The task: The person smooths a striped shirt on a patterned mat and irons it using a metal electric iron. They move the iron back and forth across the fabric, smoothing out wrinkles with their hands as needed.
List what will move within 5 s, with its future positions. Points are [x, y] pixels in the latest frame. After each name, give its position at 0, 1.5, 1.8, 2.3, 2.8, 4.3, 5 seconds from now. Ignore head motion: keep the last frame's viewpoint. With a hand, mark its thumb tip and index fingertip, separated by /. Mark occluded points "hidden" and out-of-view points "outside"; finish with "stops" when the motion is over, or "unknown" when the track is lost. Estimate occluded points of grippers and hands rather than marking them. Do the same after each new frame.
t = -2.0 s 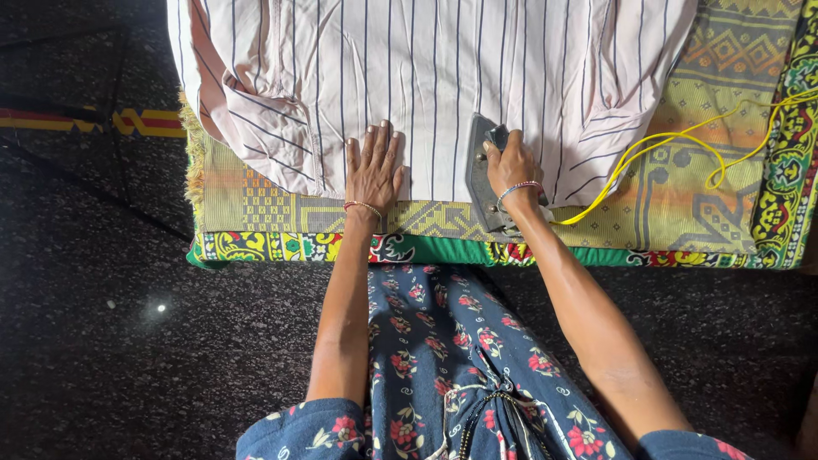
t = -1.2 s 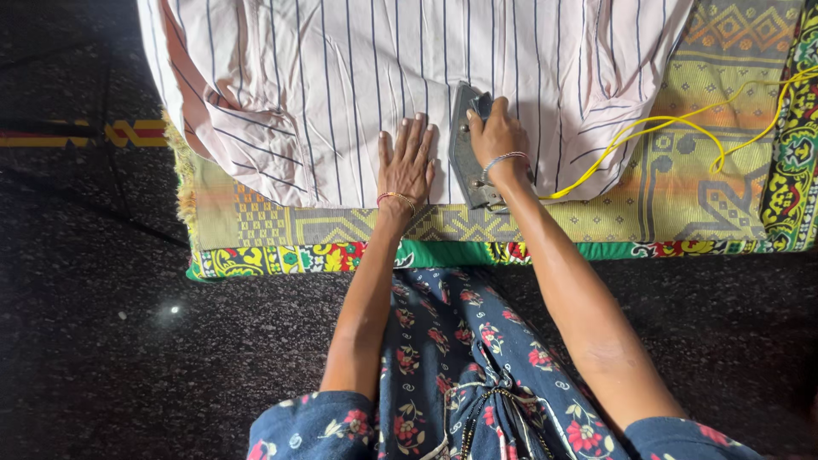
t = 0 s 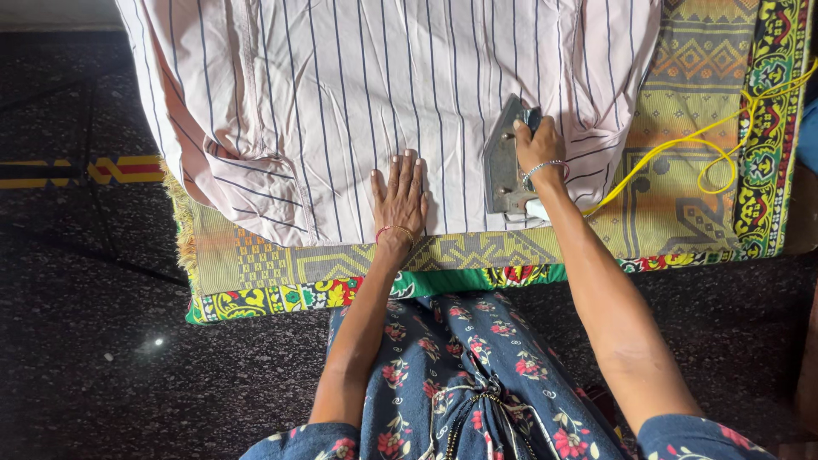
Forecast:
metal electric iron: [514, 162] [537, 148] [540, 164] [465, 211] [360, 225] [398, 208] [446, 205]
left hand: [425, 194]/[418, 158] [449, 173]/[450, 137] [431, 177]/[430, 139] [293, 220]/[271, 192] [261, 221]/[232, 199] [256, 214]/[252, 219] [258, 210]/[253, 216]
right hand: [518, 123]/[537, 129] [548, 108]/[563, 122] [541, 133]/[557, 144] [439, 218]/[445, 192] [332, 251]/[343, 225] [364, 232]/[379, 209] [415, 214]/[430, 191]

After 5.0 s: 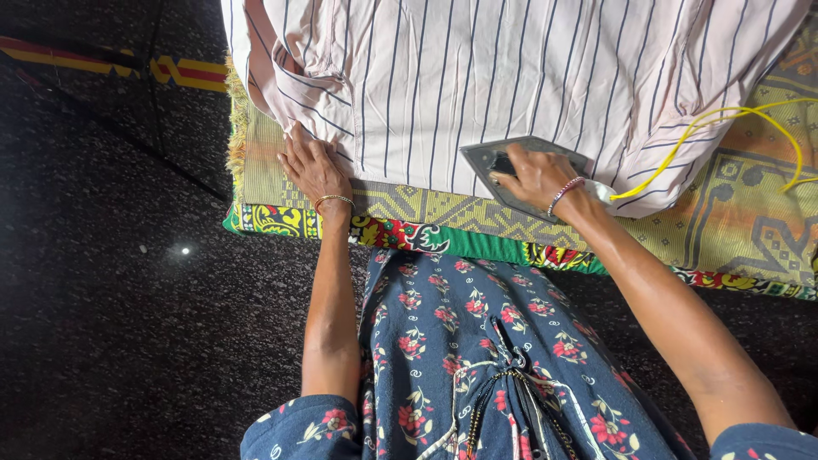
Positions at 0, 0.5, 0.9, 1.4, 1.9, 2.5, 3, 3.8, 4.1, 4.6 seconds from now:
metal electric iron: [528, 175] [524, 168] [519, 145] [518, 158] [506, 137] [503, 145] [456, 127] [438, 91] [427, 84] [441, 119]
left hand: [330, 142]/[323, 148] [462, 194]/[457, 155] [456, 199]/[469, 168] [379, 171]/[373, 136] [373, 165]/[367, 129] [376, 138]/[371, 103] [359, 131]/[340, 100] [348, 112]/[337, 112] [340, 104]/[331, 107] [338, 118]/[329, 110]
right hand: [493, 177]/[513, 158] [497, 153]/[522, 143] [499, 118]/[525, 115] [484, 162]/[506, 144] [472, 121]/[497, 110] [475, 144]/[492, 122] [438, 89]/[461, 89] [425, 51]/[448, 58] [412, 39]/[437, 42] [420, 92]/[437, 89]

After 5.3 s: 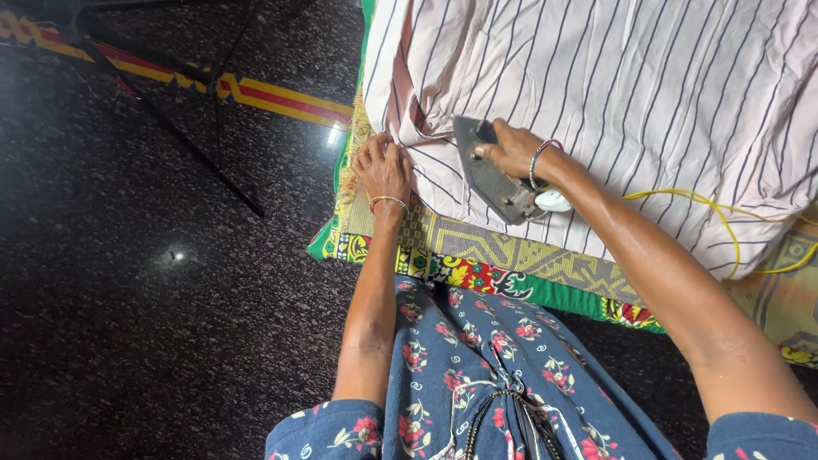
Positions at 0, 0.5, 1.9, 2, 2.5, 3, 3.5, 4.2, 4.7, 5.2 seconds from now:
metal electric iron: [496, 170] [487, 157] [506, 164] [505, 162] [492, 106] [500, 146] [495, 118] [511, 160] [514, 166] [529, 97]
left hand: [404, 154]/[394, 146] [402, 156]/[392, 146] [450, 151]/[444, 114] [449, 151]/[442, 113] [445, 151]/[442, 112] [438, 147]/[431, 112] [435, 147]/[428, 111] stops
right hand: [478, 148]/[496, 140] [468, 129]/[489, 124] [497, 131]/[517, 130] [496, 130]/[515, 130] [481, 66]/[502, 64] [487, 113]/[510, 109] [488, 78]/[510, 76] [508, 125]/[534, 122] [512, 129]/[531, 131] [530, 47]/[550, 54]

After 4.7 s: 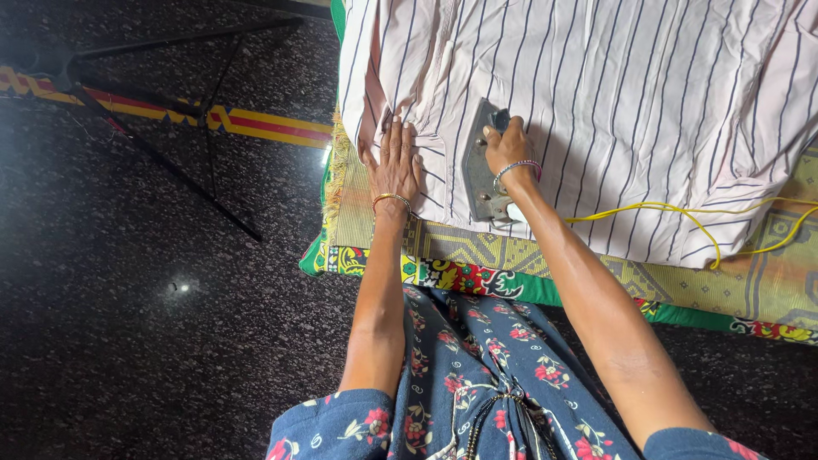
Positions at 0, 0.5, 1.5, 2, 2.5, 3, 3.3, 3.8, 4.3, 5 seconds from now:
metal electric iron: [495, 165] [503, 98] [535, 186] [538, 148] [546, 152] [551, 187] [555, 166] [555, 180] [558, 159] [554, 165]
pale pink striped shirt: [575, 118] [575, 118] [575, 118] [575, 118] [575, 118] [575, 118] [575, 118] [575, 118] [575, 118] [583, 38]
left hand: [414, 158]/[406, 126] [414, 156]/[406, 123] [457, 167]/[468, 130] [484, 157]/[480, 122] [485, 157]/[481, 121] [482, 159]/[478, 124] [481, 157]/[478, 121] [478, 158]/[474, 121] [477, 153]/[474, 117] outside
right hand: [489, 130]/[508, 131] [499, 52]/[520, 57] [530, 155]/[552, 156] [545, 110]/[565, 114] [551, 112]/[567, 123] [555, 155]/[575, 160] [563, 131]/[582, 136] [550, 150]/[569, 153] [553, 125]/[573, 129] [540, 151]/[559, 143]

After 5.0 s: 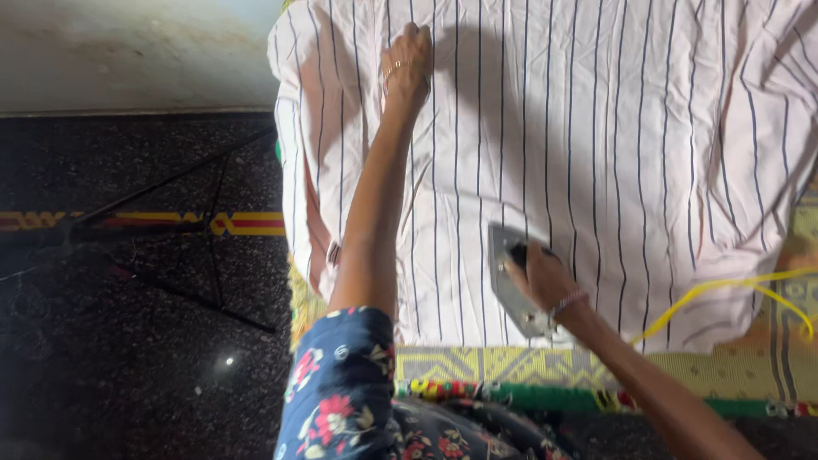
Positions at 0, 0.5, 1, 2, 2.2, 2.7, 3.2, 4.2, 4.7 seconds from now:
metal electric iron: [525, 281] [515, 252] [522, 258] [500, 270] [470, 259] [438, 228] [436, 180] [458, 274] [449, 268]
pale pink striped shirt: [530, 166] [528, 159] [526, 152] [514, 206] stops
right hand: [509, 270]/[526, 259] [493, 266]/[504, 254] [500, 252]/[510, 240] [488, 241]/[508, 240] [459, 230]/[478, 228] [426, 196]/[448, 195] [425, 137]/[444, 141] [437, 257]/[457, 244] [430, 249]/[450, 240]

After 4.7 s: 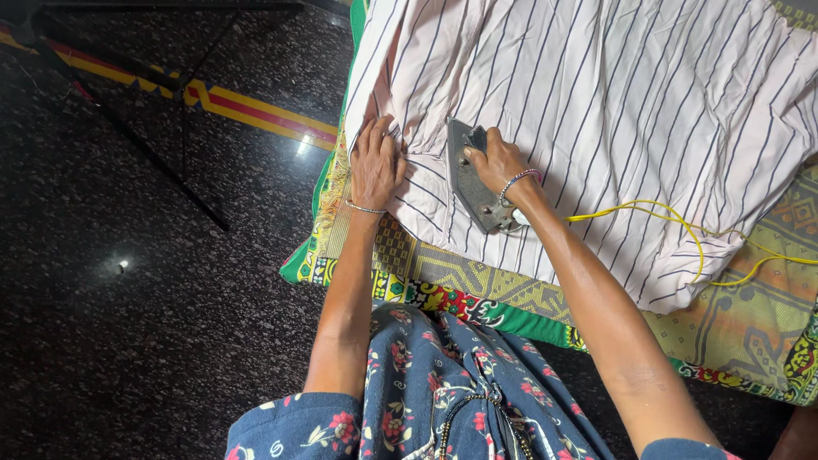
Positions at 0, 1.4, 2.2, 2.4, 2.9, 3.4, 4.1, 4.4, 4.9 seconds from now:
metal electric iron: [481, 176] [475, 141] [487, 147] [487, 130] [500, 117] [539, 192] [549, 196] [552, 177] [540, 197]
left hand: [401, 155]/[392, 142] [397, 157]/[388, 139] [442, 161]/[438, 126] [438, 162]/[432, 125] [439, 158]/[434, 119] [440, 164]/[442, 126] [502, 196]/[515, 163] [500, 195]/[515, 162] [496, 193]/[512, 160]
right hand: [469, 151]/[490, 148] [470, 109]/[491, 107] [483, 112]/[503, 112] [486, 93]/[506, 93] [499, 72]/[518, 70] [543, 158]/[567, 157] [564, 161]/[579, 168] [570, 140]/[584, 149] [555, 164]/[575, 169]

